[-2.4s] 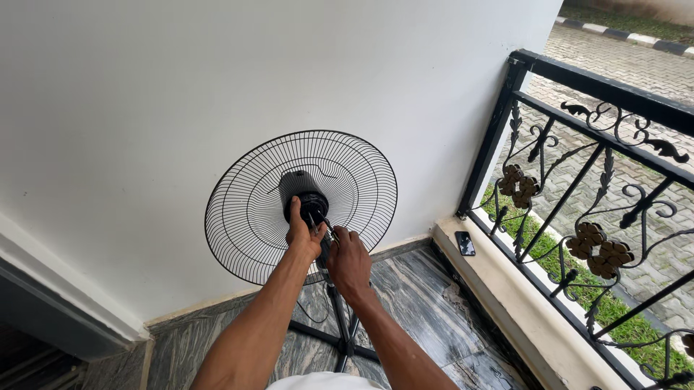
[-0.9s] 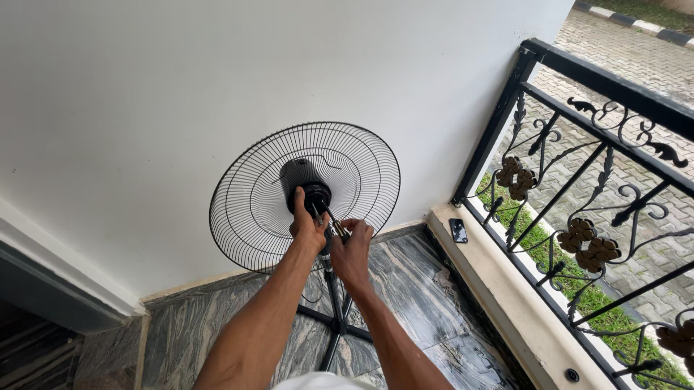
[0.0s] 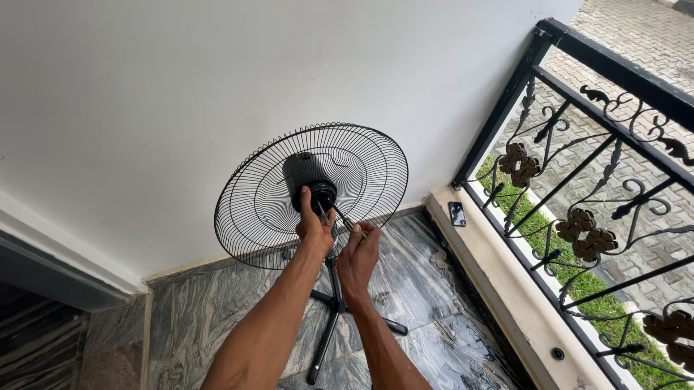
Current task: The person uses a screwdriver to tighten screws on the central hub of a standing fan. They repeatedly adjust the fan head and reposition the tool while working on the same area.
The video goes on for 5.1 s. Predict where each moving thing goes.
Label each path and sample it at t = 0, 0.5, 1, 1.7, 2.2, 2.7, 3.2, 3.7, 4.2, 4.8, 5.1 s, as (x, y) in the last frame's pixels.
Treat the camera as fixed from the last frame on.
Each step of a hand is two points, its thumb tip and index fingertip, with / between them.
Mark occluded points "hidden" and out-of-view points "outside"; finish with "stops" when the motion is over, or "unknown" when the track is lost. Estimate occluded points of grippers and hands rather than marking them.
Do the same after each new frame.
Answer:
yellow and black screwdriver: (346, 221) (349, 227) (350, 227) (351, 225) (350, 221) (348, 226) (349, 231) (346, 228) (346, 233) (345, 227) (337, 234)
left hand: (306, 190)/(318, 208) (304, 192)/(319, 210) (305, 192)/(319, 209) (304, 192)/(319, 210) (306, 191)/(321, 210) (305, 193)/(319, 209) (306, 194)/(320, 212) (309, 194)/(320, 210) (307, 195)/(321, 211) (324, 230)/(333, 226) (328, 222)/(341, 220)
right hand: (354, 226)/(358, 226) (351, 226)/(361, 222) (349, 226)/(362, 224) (354, 227)/(367, 227) (356, 224)/(364, 224) (355, 228)/(359, 229) (349, 233)/(361, 232) (355, 229)/(355, 234) (347, 235)/(358, 231) (343, 227)/(358, 221) (352, 231)/(346, 241)

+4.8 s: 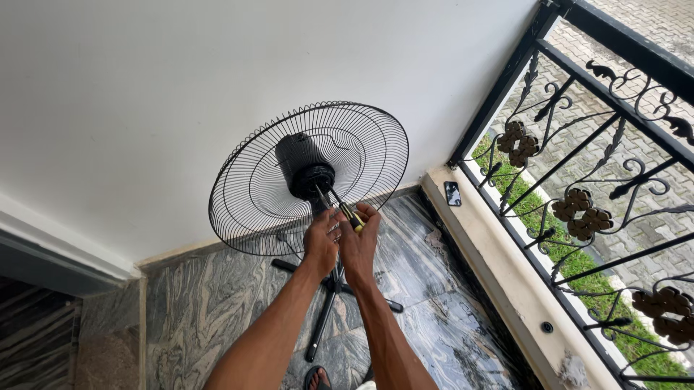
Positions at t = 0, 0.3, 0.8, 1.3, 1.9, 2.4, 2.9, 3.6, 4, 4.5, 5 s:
yellow and black screwdriver: (347, 211) (338, 218) (340, 222) (341, 217) (345, 215) (340, 216) (344, 217) (342, 220) (343, 221) (349, 210) (363, 217)
left hand: (324, 212)/(333, 207) (328, 205)/(341, 202) (330, 200)/(337, 201) (329, 202)/(340, 197) (331, 200)/(340, 196) (330, 200)/(338, 197) (332, 196)/(340, 197) (330, 198)/(339, 191) (322, 197)/(330, 193) (325, 201)/(323, 196) (328, 206)/(325, 197)
right hand: (345, 211)/(361, 205) (354, 214)/(347, 224) (340, 231)/(352, 223) (354, 220)/(352, 226) (351, 222)/(354, 223) (346, 224)/(351, 225) (343, 221)/(355, 217) (342, 226)/(347, 220) (344, 231)/(347, 227) (352, 217)/(355, 216) (363, 226)/(367, 219)

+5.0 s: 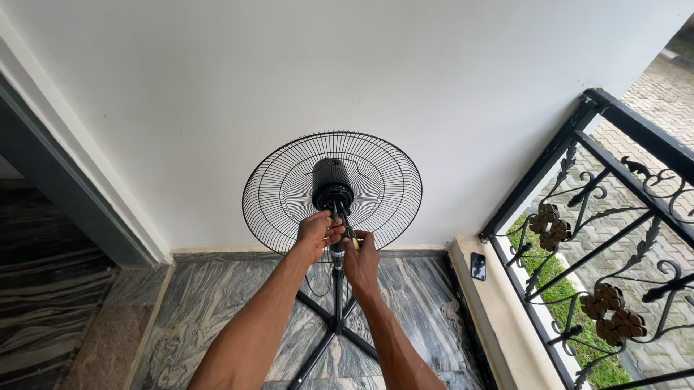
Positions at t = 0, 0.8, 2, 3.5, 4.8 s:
yellow and black screwdriver: (350, 232) (342, 222) (333, 234) (316, 243) (318, 247)
left hand: (327, 219)/(328, 212) (332, 213)/(333, 204) (318, 202)/(325, 214) (310, 202)/(328, 229) (309, 201)/(325, 228)
right hand: (347, 239)/(354, 235) (338, 230)/(343, 228) (336, 238)/(336, 237) (313, 245)/(325, 247) (321, 247)/(329, 251)

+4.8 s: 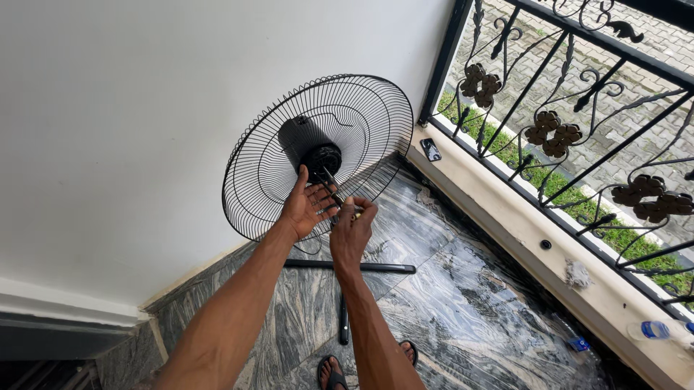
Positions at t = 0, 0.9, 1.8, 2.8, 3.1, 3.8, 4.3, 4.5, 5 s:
left hand: (301, 168)/(328, 185) (304, 165)/(328, 185) (300, 164)/(325, 184) (293, 157)/(320, 177) (295, 158)/(321, 177) (309, 152)/(316, 184) stops
right hand: (347, 202)/(354, 202) (341, 210)/(345, 205) (343, 214)/(344, 202) (339, 192)/(333, 199) (333, 200)/(339, 199) (337, 201)/(340, 195) (346, 203)/(344, 207) (339, 202)/(343, 198) (332, 206)/(338, 202)

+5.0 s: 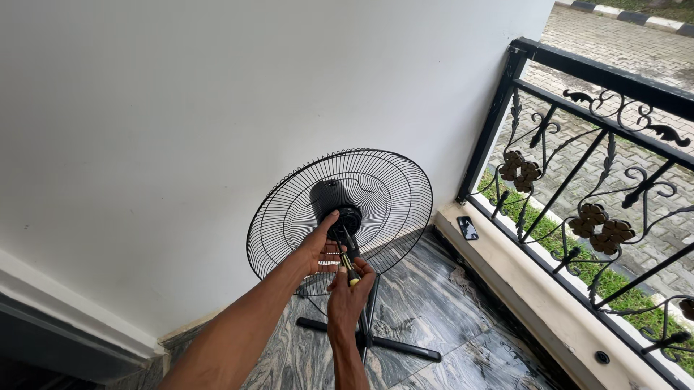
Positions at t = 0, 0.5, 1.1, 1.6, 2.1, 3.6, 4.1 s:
left hand: (335, 211)/(343, 241) (335, 212)/(343, 243) (337, 209)/(342, 243) (334, 208)/(342, 242) (334, 210)/(341, 243) (333, 226)/(340, 244) (329, 243)/(330, 240)

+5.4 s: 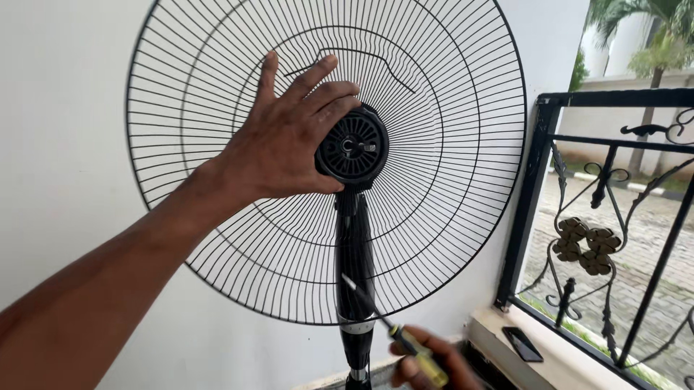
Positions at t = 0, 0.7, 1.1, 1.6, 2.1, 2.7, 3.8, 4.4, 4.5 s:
yellow and black screwdriver: (403, 340) (454, 282) (443, 221) (420, 220) (413, 203) (398, 196) (382, 188) (398, 191) (400, 185)
black standing fan with wire grille: (350, 145) (344, 162) (343, 161) (339, 162) stops
left hand: (345, 195)/(352, 103) (335, 217)/(345, 125) (337, 216)/(344, 123) (333, 217)/(341, 130) (335, 218)/(343, 131) (336, 220)/(342, 132) stops
right hand: (414, 363)/(416, 341) (446, 303)/(469, 274) (441, 236)/(450, 209) (424, 234)/(426, 209) (418, 214)/(412, 197) (406, 192)/(406, 183) (388, 183)/(403, 175) (402, 192)/(402, 178) (397, 185)/(405, 170)

